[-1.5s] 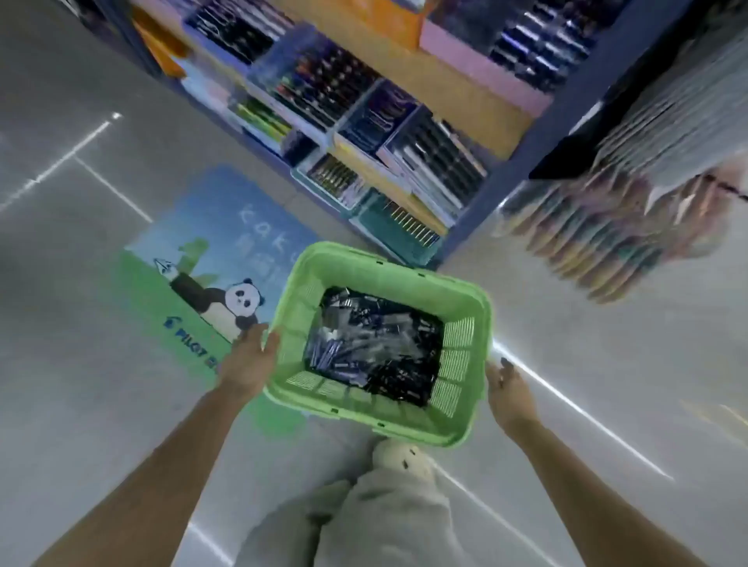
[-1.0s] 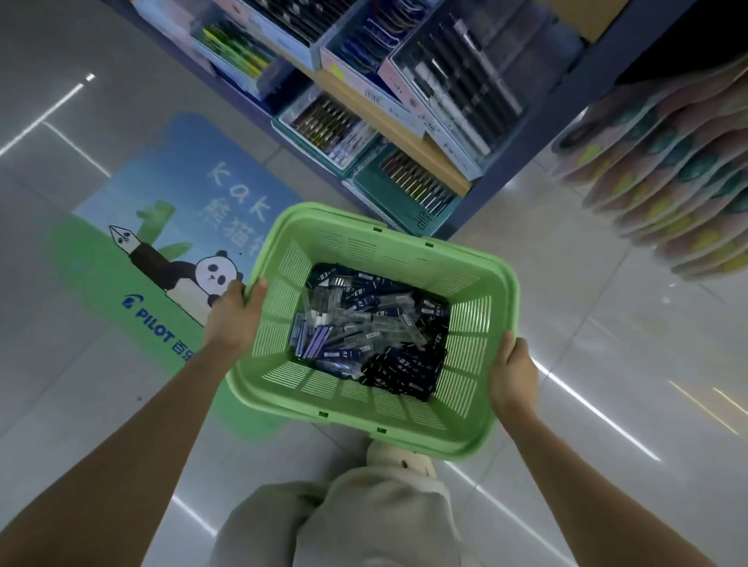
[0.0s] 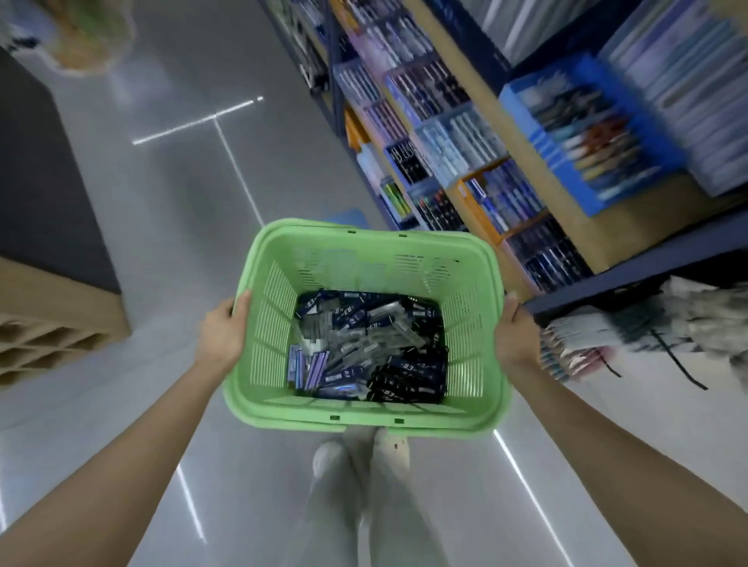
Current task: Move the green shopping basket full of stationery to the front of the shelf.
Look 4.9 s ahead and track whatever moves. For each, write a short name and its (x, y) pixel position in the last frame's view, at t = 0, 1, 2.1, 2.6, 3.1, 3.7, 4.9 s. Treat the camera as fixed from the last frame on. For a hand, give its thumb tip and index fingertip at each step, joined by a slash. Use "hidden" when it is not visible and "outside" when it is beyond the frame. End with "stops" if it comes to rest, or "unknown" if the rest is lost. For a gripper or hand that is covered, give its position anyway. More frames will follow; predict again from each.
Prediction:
green shopping basket of stationery: (368, 330) (142, 55) outside outside outside outside outside
left hand: (245, 289)/(251, 318) outside outside outside outside outside outside
right hand: (513, 290)/(500, 309) outside outside outside outside outside outside

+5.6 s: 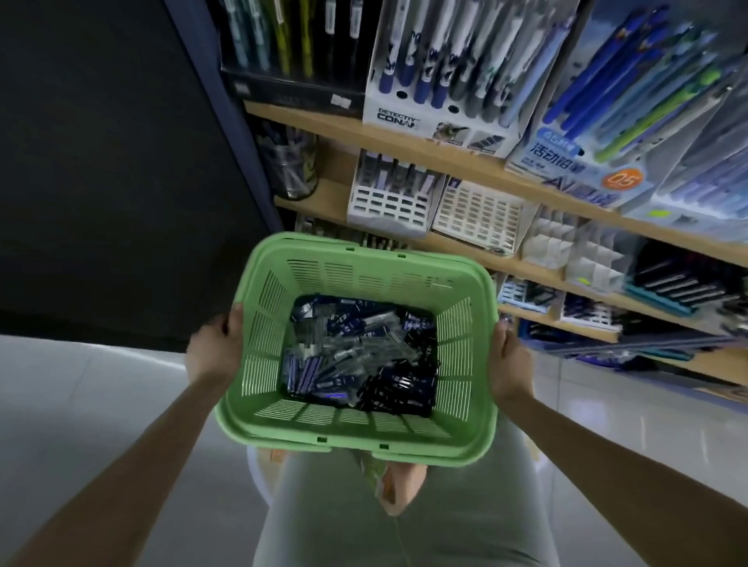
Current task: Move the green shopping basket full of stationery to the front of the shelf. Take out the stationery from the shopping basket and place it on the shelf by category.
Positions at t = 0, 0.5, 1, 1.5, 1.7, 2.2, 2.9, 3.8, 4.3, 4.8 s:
green shopping basket of stationery: (361, 350) (386, 363) (381, 375) (395, 372) stops
clear pencil lead case: hidden hidden hidden hidden hidden hidden hidden (414, 377) (438, 367) (479, 375)
clear pencil lead case: hidden hidden hidden hidden hidden hidden hidden (391, 358) (421, 340) (454, 356)
dark blue pencil lead case: hidden hidden hidden hidden hidden hidden hidden (378, 366) (411, 363) (435, 360)
left hand: (235, 303)/(237, 327) (285, 350)/(288, 374) (304, 368)/(311, 387) (327, 369)/(328, 382) (333, 369)/(333, 381) (382, 368)/(376, 358) (385, 372)/(373, 361) (390, 358)/(392, 362) (423, 356)/(426, 354) (448, 352)/(451, 358)
right hand: (500, 324)/(486, 346) (487, 330)/(480, 336) (453, 337)/(449, 342) (457, 340)/(454, 349) (460, 338)/(457, 349) (425, 365)/(419, 354) (400, 365)/(394, 349) (386, 369)/(385, 363) (414, 348)/(415, 349) (447, 356)/(449, 367)

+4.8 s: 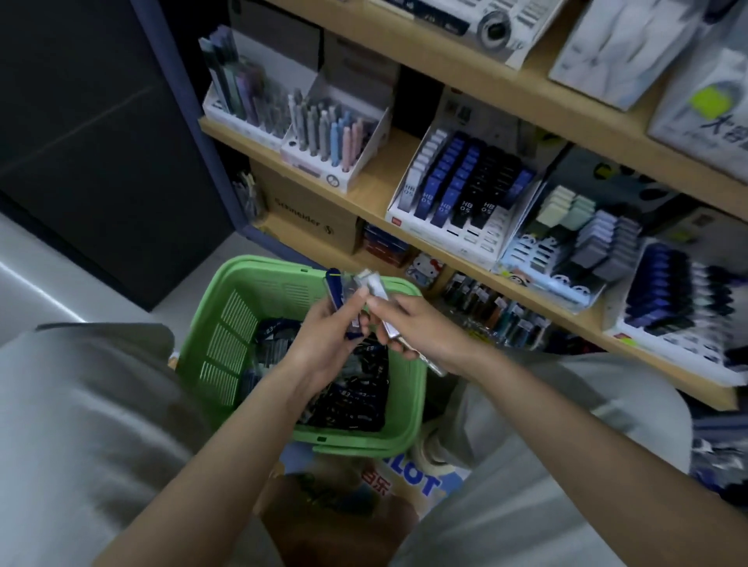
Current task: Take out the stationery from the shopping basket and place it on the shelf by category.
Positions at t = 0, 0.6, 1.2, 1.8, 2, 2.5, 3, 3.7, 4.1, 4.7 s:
clear pencil lead case: (423, 358) (490, 315) (686, 168) outside outside (741, 16) (745, 14) (742, 11) outside outside
clear pencil lead case: (380, 302) (408, 284) (532, 192) (589, 103) (596, 105) (605, 105) (630, 104) (636, 99) (610, 78) (560, 63)
clear pencil lead case: hidden hidden (494, 144) (529, 101) (540, 87) (569, 52) hidden hidden (567, 23) (516, 18)
dark blue pencil lead case: (339, 299) (365, 272) (473, 161) (525, 70) (532, 70) (545, 68) (566, 67) (569, 65) (542, 44) (493, 33)
left hand: (370, 289)/(373, 306) (409, 252)/(409, 263) (557, 140)/(537, 165) (616, 39)/(605, 67) (620, 43)/(612, 66) (630, 48)/(627, 68) (660, 47)/(653, 66) (670, 38)/(662, 58) (641, 8)/(629, 32) outside/(569, 11)
right hand: (365, 298)/(364, 322) (463, 300)/(477, 245) (660, 168)/(624, 170) outside outside outside outside outside outside outside

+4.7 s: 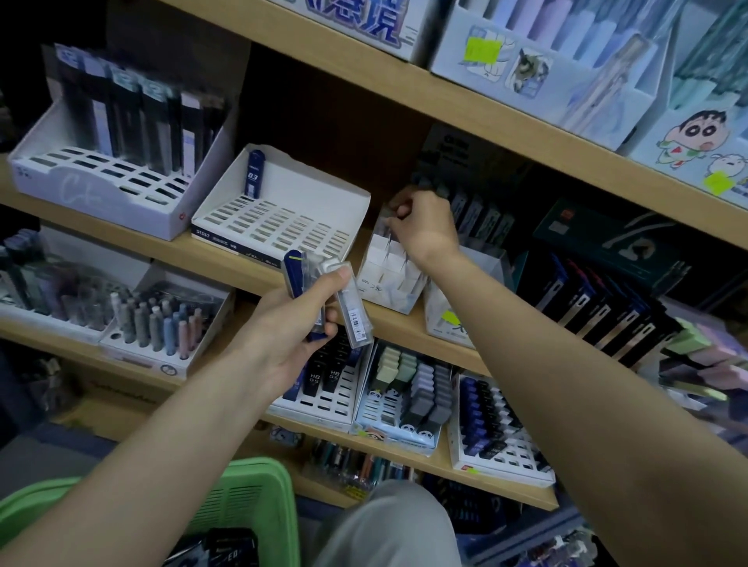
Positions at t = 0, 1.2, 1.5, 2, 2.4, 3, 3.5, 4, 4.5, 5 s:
clear pencil lead case: (385, 224) (401, 212) (385, 224) (386, 222) (387, 220) (387, 220) (387, 220) (387, 220) (387, 220) hidden
clear pencil lead case: (351, 306) (316, 305) (309, 303) (315, 301) (361, 318) (423, 215) (384, 220) (397, 231) hidden hidden
clear pencil lead case: (313, 278) (280, 282) (273, 277) (274, 275) (332, 295) (328, 326) (289, 315) (321, 308) (410, 229) (392, 213)
dark blue pencil lead case: (298, 288) (264, 290) (261, 288) (257, 285) (299, 288) (303, 302) (277, 301) (305, 302) (321, 302) (306, 296)
left hand: (351, 267)/(349, 274) (319, 264)/(324, 282) (314, 265)/(319, 281) (315, 259)/(320, 274) (358, 270)/(361, 278) (322, 267)/(339, 297) (301, 273)/(314, 288) (327, 273)/(349, 278) (331, 268)/(351, 271) (305, 265)/(332, 271)
right hand: (392, 215)/(393, 203) (406, 205)/(418, 195) (394, 220)/(388, 211) (356, 217)/(352, 217) (346, 316)/(351, 286) (431, 206)/(445, 191) (386, 221)/(389, 209) (318, 277)/(327, 257) (425, 208)/(436, 205) (399, 192)/(396, 192)

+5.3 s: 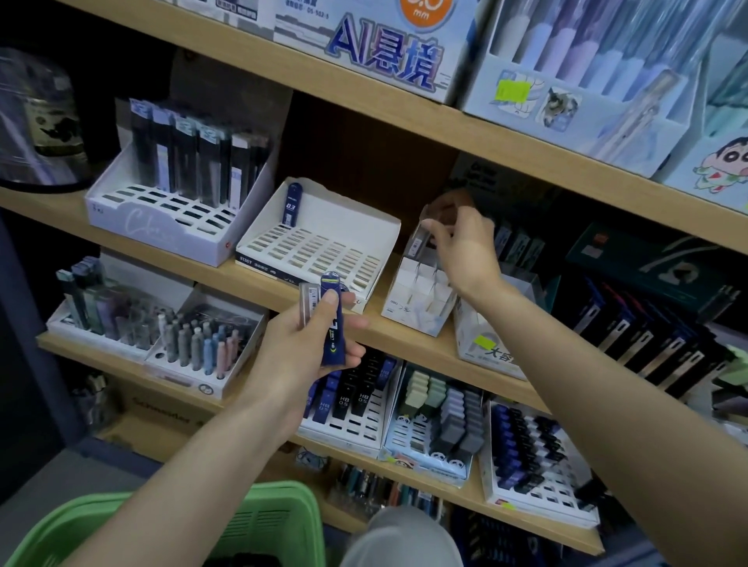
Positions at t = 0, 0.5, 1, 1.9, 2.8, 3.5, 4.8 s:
dark blue pencil lead case: (332, 318) (342, 324) (342, 311) (314, 203) (309, 206) stops
clear pencil lead case: (309, 306) (321, 311) (303, 333) (271, 259) (264, 259) (262, 257) (460, 273)
left hand: (332, 290)/(358, 294) (342, 307)/(363, 299) (326, 331)/(351, 323) (274, 258)/(279, 271) (267, 251)/(280, 252) (267, 250)/(280, 253) (445, 268)/(458, 256)
right hand: (426, 215)/(433, 213) (421, 239)/(423, 226) (342, 289)/(339, 287) (316, 191)/(321, 204) (307, 196)/(310, 178) (306, 197)/(309, 189) (475, 286)/(479, 279)

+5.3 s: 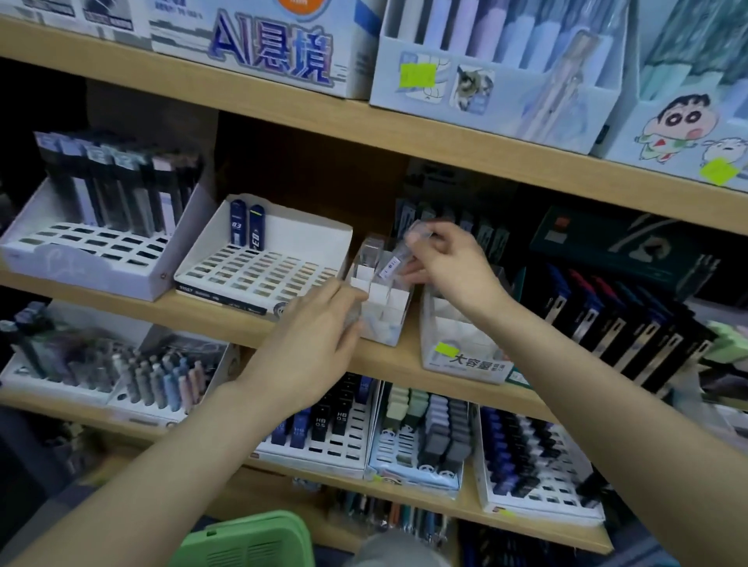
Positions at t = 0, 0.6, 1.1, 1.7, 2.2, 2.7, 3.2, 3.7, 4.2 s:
clear pencil lead case: (401, 253) (373, 247) (367, 255) hidden hidden hidden hidden hidden hidden
left hand: (366, 313)/(376, 281) (360, 318)/(375, 279) (369, 316)/(380, 281) (312, 368)/(312, 347) outside outside outside outside outside
right hand: (406, 234)/(405, 235) (372, 216)/(375, 215) (359, 262)/(369, 248) (354, 263)/(351, 248) outside outside outside outside outside

